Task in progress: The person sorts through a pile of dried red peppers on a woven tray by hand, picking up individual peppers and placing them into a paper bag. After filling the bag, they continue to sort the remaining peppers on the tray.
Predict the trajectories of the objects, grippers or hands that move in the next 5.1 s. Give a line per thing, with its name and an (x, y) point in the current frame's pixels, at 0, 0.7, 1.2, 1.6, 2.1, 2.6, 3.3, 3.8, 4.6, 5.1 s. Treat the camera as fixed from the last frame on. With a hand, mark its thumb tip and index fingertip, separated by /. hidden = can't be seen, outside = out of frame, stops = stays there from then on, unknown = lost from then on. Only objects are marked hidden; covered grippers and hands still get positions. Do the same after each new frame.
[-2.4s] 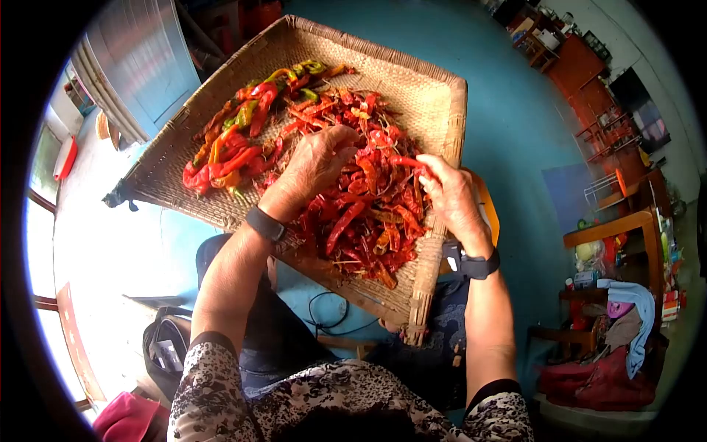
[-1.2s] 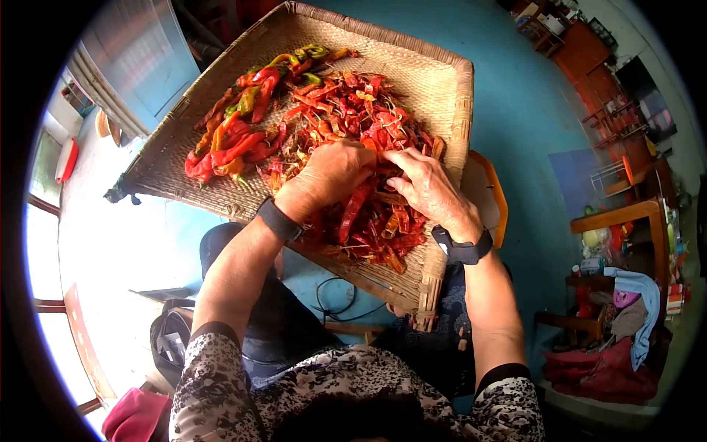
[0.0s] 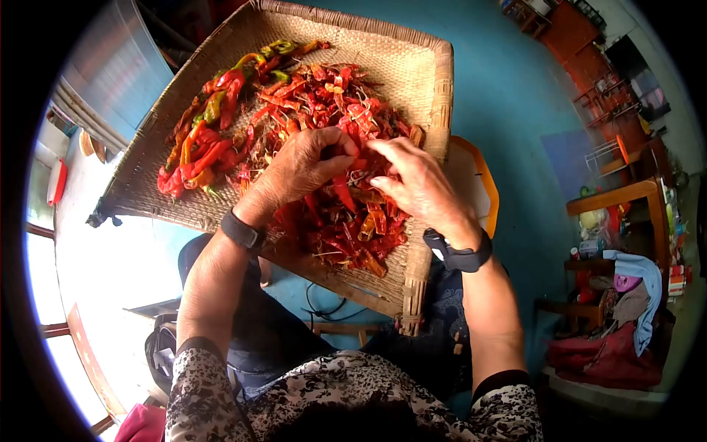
plump dried red pepper: (360, 155) (389, 146) hidden hidden hidden hidden hidden hidden hidden hidden
broad dried red pepper: hidden (344, 156) (346, 150) (350, 144) (459, 153) hidden hidden hidden hidden hidden
long dried red pepper: hidden hidden hidden hidden hidden hidden hidden (339, 180) (468, 173) hidden
left hand: (347, 161)/(346, 155) (330, 141)/(334, 133) (334, 153)/(340, 146) (332, 140)/(335, 129) (301, 163)/(306, 162) (306, 151)/(307, 130) (293, 149)/(288, 129) (345, 138)/(337, 134) (318, 116)/(322, 116) (364, 148)/(366, 142)
right hand: (377, 177)/(377, 144) (381, 154)/(384, 130) (445, 152)/(452, 133) (363, 157)/(371, 153) (456, 155)/(463, 143) (372, 143)/(385, 153) (374, 162)/(375, 145) (345, 159)/(348, 165) (465, 155)/(471, 155) (370, 157)/(382, 154)

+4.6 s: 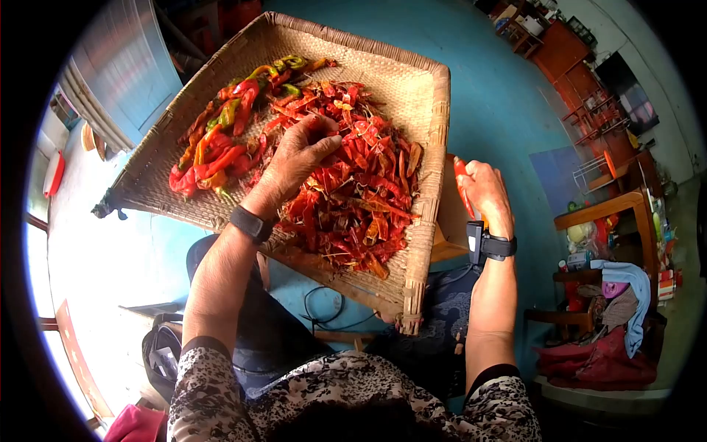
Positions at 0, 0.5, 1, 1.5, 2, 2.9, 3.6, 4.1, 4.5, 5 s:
left hand: (336, 129)/(339, 129) (376, 160)/(376, 154) (363, 182)/(365, 171) (366, 179)/(367, 161) (349, 179)/(354, 174) (357, 184)/(375, 162) (332, 168)/(331, 150) (345, 186)/(350, 178) (341, 181)/(342, 174) (342, 187)/(343, 179)
right hand: (461, 170)/(465, 170) (379, 168)/(390, 166) (421, 170)/(428, 156) (428, 154)/(431, 157) (420, 156)/(424, 142) (479, 152)/(486, 138) (364, 172)/(353, 153) (427, 158)/(427, 142) (454, 159)/(460, 141) (397, 184)/(395, 175)

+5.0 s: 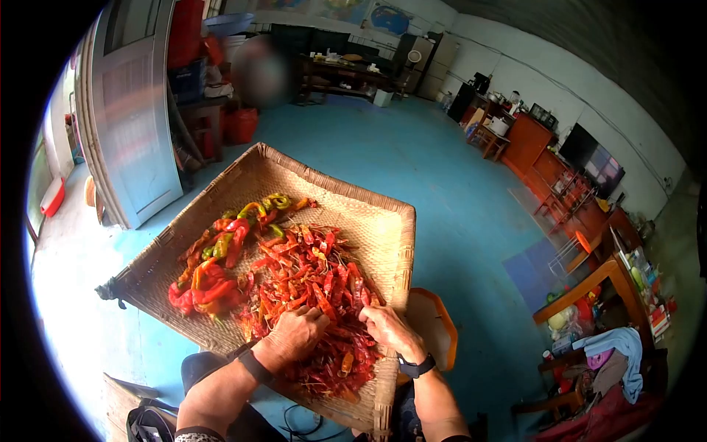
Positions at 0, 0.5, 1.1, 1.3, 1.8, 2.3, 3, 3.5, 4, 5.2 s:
dried orange-red pepper: hidden (351, 320) (435, 304) hidden hidden hidden hidden hidden hidden hidden
dried bright red pepper: hidden hidden hidden hidden hidden hidden (316, 285) (330, 299) hidden hidden
left hand: (318, 329)/(319, 323) (331, 329)/(334, 321) (327, 331)/(328, 327) (329, 330)/(328, 327) (313, 325)/(312, 319) (306, 301)/(303, 297) (317, 291)/(313, 292) (326, 305)/(324, 296) (307, 315)/(312, 302) (299, 315)/(314, 305)
right hand: (367, 324)/(365, 317) (365, 328)/(356, 320) (447, 297)/(449, 286) (386, 310)/(385, 293) (353, 321)/(346, 318) (449, 278)/(447, 274) (347, 332)/(349, 326) (436, 307)/(441, 302) (349, 331)/(349, 325) (416, 289)/(411, 283)

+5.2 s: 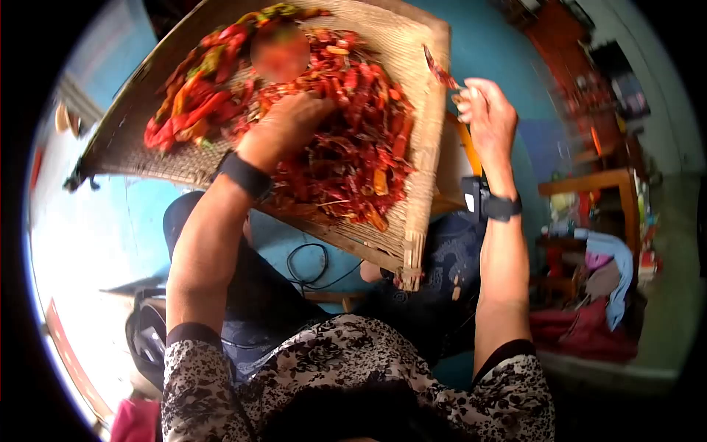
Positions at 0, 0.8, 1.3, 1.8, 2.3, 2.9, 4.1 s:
thin curved dark red pepper: (439, 70) (421, 96) stops
black cable: hidden (197, 305) (171, 330) hidden hidden hidden hidden
left hand: (311, 117)/(330, 104) (188, 318)/(185, 310) (169, 330)/(170, 326) (144, 160)/(143, 144) (331, 131)/(345, 114) (315, 115)/(325, 97) (302, 108)/(312, 93)
right hand: (470, 85)/(464, 79) (412, 151)/(407, 134) (428, 163)/(430, 153) (400, 165)/(403, 174) (381, 163)/(382, 167) (373, 160)/(373, 162) (393, 161)/(393, 151)

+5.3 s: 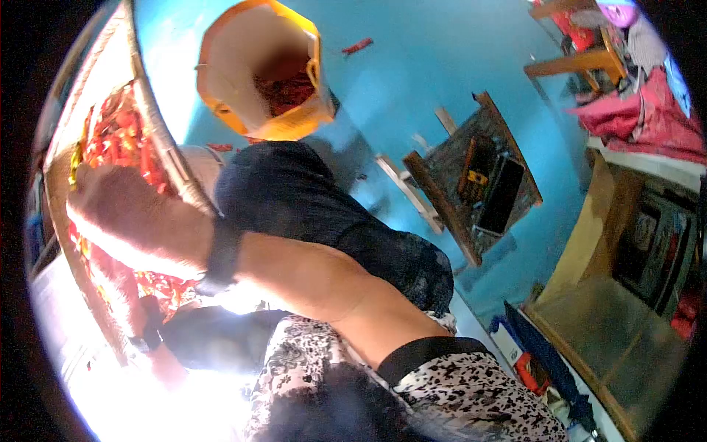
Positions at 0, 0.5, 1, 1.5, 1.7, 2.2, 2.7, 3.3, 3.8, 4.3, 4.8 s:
thin curved dark red pepper: (138, 88) (138, 88) (138, 88) (138, 88) (138, 88) (137, 101) (152, 92) hidden hidden hidden hidden
left hand: (117, 218)/(103, 197) (131, 233)/(117, 217) (155, 254)/(139, 239) (83, 246)/(88, 243) (84, 239)/(86, 227) (86, 239)/(93, 240) (90, 241)/(97, 237) (84, 240)/(86, 239) (84, 251)/(75, 239) (112, 234)/(102, 229) (89, 259)/(82, 254)
right hand: (90, 224)/(96, 212) (108, 136)/(98, 122) (108, 171)/(103, 166) (142, 177)/(123, 179) (111, 191)/(86, 186) (100, 136)/(82, 127) (117, 114)/(111, 115) (110, 76)/(105, 62) (81, 181)/(88, 176) (102, 209)/(91, 198) (102, 225)/(99, 218)

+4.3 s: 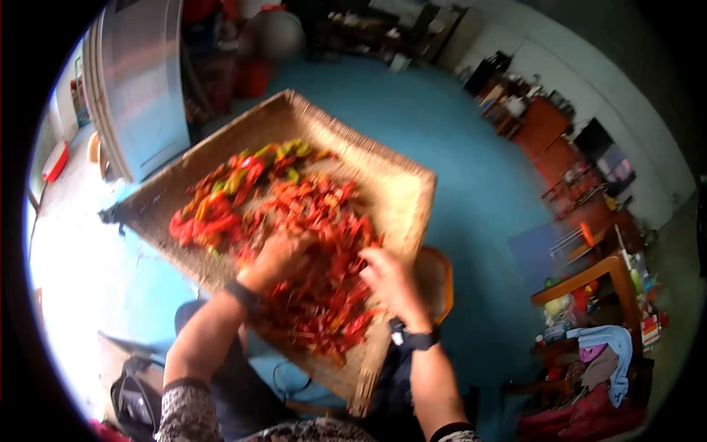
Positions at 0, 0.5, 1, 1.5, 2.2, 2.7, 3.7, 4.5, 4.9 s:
thin dried red pepper: hidden (346, 263) (368, 260) hidden hidden hidden hidden hidden hidden
small dried orange-red pepper: hidden hidden hidden hidden (350, 264) (451, 261) hidden hidden hidden
left hand: (308, 254)/(308, 240) (318, 249)/(322, 241) (337, 249)/(345, 238) (329, 248)/(337, 239) (340, 259)/(346, 253) (340, 275)/(335, 267) (332, 259)/(344, 238) (344, 320)/(356, 300) (344, 284)/(345, 277)
right hand: (364, 266)/(365, 250) (353, 268)/(356, 263) (386, 253)/(383, 244) (427, 255)/(443, 233) (349, 268)/(353, 260) (453, 261)/(460, 260) (342, 270)/(345, 257) (432, 259)/(440, 249) (357, 299)/(358, 280)

